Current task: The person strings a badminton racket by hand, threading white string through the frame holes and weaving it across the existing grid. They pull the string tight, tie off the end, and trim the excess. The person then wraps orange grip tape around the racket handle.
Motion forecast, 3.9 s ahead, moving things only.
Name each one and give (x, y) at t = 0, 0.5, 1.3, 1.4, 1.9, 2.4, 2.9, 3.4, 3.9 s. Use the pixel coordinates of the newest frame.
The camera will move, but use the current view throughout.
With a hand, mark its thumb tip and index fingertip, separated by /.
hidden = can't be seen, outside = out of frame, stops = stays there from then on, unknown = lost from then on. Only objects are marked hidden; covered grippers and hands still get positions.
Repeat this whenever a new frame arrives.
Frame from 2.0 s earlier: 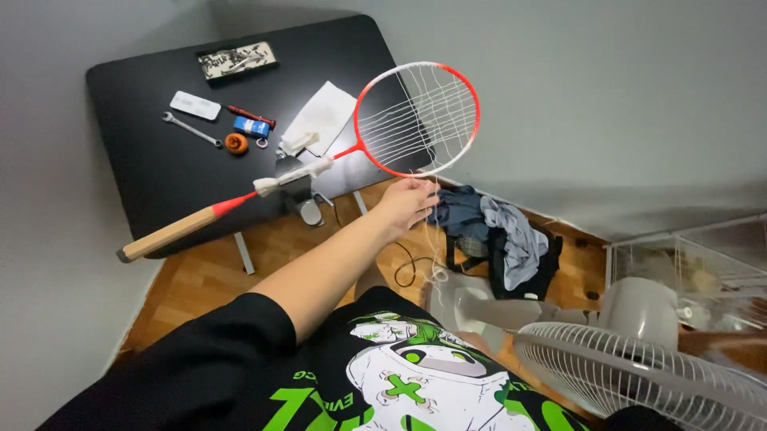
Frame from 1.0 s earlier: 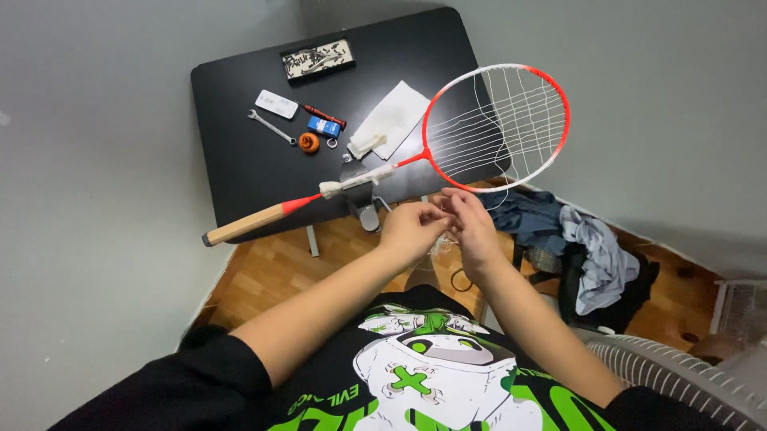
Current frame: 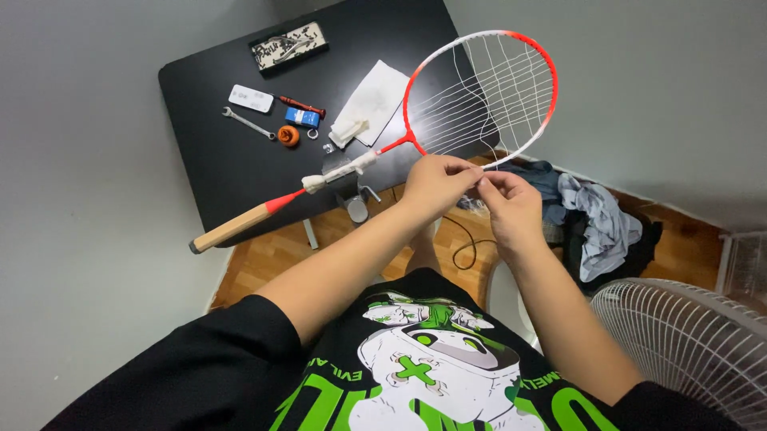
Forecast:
white racket string: (482, 180) (471, 190) (475, 185) (476, 185) (474, 185) (475, 176) (468, 163) (440, 181) (443, 205)
left hand: (479, 170)/(480, 173) (471, 174)/(470, 176) (461, 174)/(463, 168) (461, 175)/(462, 168) (460, 180)/(461, 168) (466, 166)/(466, 166) (459, 140)/(458, 139) (421, 107)/(419, 107) (397, 121)/(403, 115)
right hand: (481, 180)/(478, 175) (478, 184)/(476, 180) (482, 183)/(481, 184) (482, 182)/(480, 183) (480, 183)/(479, 184) (479, 175)/(476, 178) (477, 158)/(485, 150) (428, 121)/(435, 120) (418, 130)/(426, 131)

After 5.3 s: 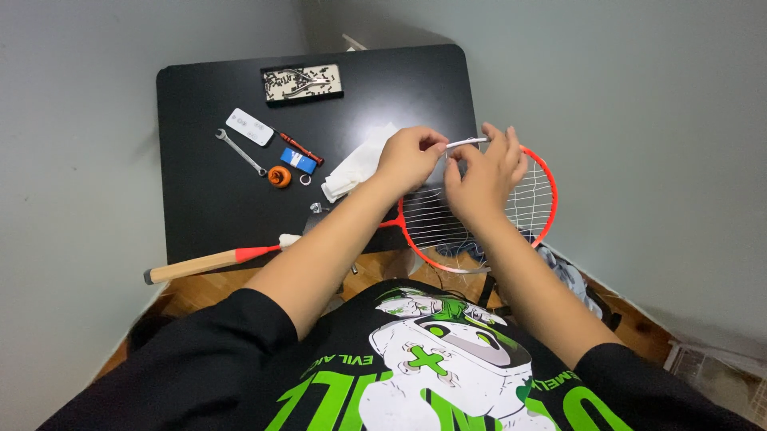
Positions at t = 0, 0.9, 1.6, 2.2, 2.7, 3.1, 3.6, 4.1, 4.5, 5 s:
white racket string: (463, 233) (460, 237) (461, 237) (462, 205) (476, 205) stops
left hand: (443, 147)/(445, 144) (436, 150)/(439, 144) (436, 147)/(440, 143) (437, 113)/(436, 115) (448, 122)/(442, 122) (448, 118)/(444, 114) (446, 130)/(440, 132) (450, 145)/(447, 143) (447, 160)/(446, 156) (447, 161)/(446, 159)
right hand: (449, 163)/(454, 162) (450, 162)/(454, 162) (448, 156)/(454, 159) (448, 126)/(448, 114) (454, 134)/(448, 111) (455, 141)/(449, 86) (453, 125)/(455, 127) (451, 125)/(458, 131) (449, 138)/(455, 140) (450, 145)/(453, 146)

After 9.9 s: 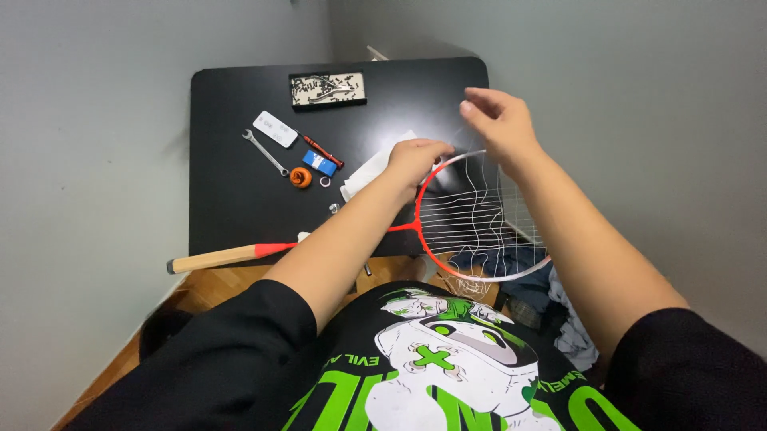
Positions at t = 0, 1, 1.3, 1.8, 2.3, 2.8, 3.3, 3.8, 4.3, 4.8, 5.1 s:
white racket string: (472, 210) (475, 209) (474, 209) (475, 209) (460, 187) (456, 186) (456, 186) (470, 211) (498, 206) (512, 210) (510, 213)
left hand: (450, 148)/(450, 151) (449, 151)/(447, 159) (448, 150)/(448, 159) (452, 152)/(449, 158) (448, 151)/(443, 161) (447, 155)/(445, 163) (431, 159)/(429, 164) (462, 205)/(461, 210) (481, 218)/(478, 219) (487, 184)/(492, 189) (492, 185)/(497, 191)
right hand: (464, 109)/(465, 95) (478, 98)/(470, 99) (478, 96)/(470, 99) (479, 96)/(471, 99) (455, 170)/(450, 180) (457, 161)/(451, 168) (452, 193)/(456, 192) (465, 235)/(466, 229) (491, 222)/(490, 224) (489, 223)/(482, 216) (478, 233)/(470, 230)

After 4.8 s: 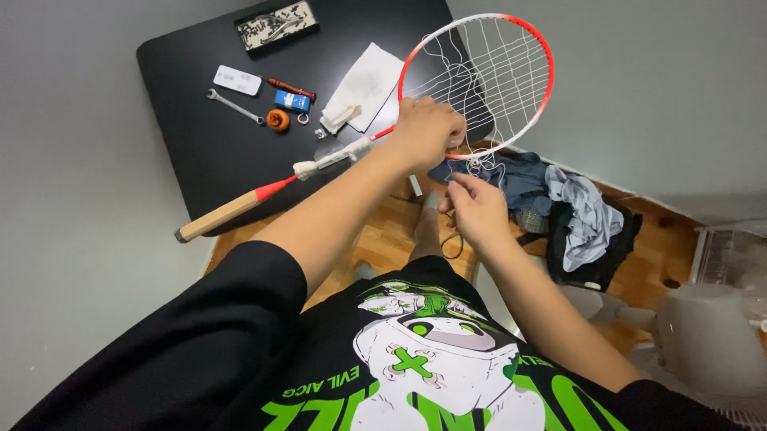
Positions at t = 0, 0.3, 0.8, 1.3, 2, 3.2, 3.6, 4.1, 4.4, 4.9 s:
left hand: (444, 140)/(451, 146) (451, 140)/(457, 145) (447, 141)/(455, 146) (448, 147)/(459, 151) (455, 152)/(466, 157) (453, 162)/(466, 161) (452, 160)/(463, 163) (452, 160)/(462, 161) (453, 164)/(463, 166) (459, 166)/(462, 167)
right hand: (453, 185)/(447, 176) (444, 197)/(438, 192) (437, 200)/(429, 199) (442, 191)/(430, 193) (450, 186)/(432, 187) (462, 181)/(448, 180) (465, 173)/(457, 176) stops

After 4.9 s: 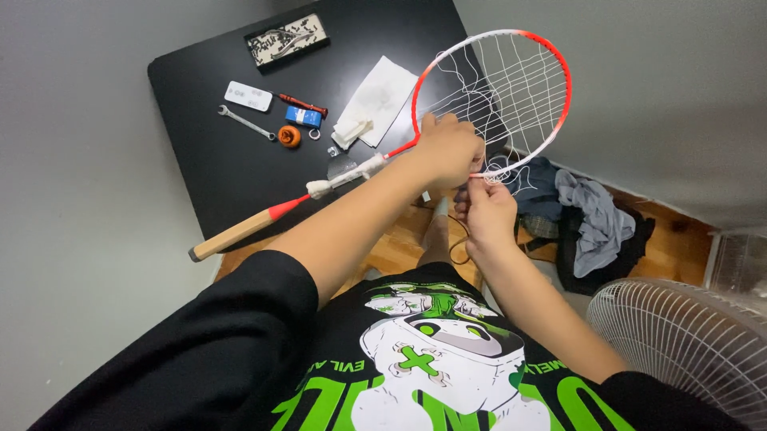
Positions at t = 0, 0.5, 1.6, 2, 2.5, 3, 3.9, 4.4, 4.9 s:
white racket string: (496, 175) (492, 179) (458, 156) (452, 157) (468, 164) (468, 158) (466, 163) (471, 174) (462, 186)
left hand: (468, 169)/(471, 170) (456, 194)/(451, 198) (420, 189)/(436, 198) (409, 194)/(407, 213) (407, 199)/(403, 215) (410, 198)/(407, 215) (388, 228)/(384, 238) (311, 303)/(305, 304) (426, 211)/(421, 189)
right hand: (472, 178)/(468, 182) (433, 236)/(429, 241) (416, 241)/(418, 249) (488, 142)/(478, 149) (496, 231)/(491, 235) (510, 150)/(496, 148) (498, 231)/(513, 223) (455, 174)/(449, 184) (455, 265)/(463, 273)

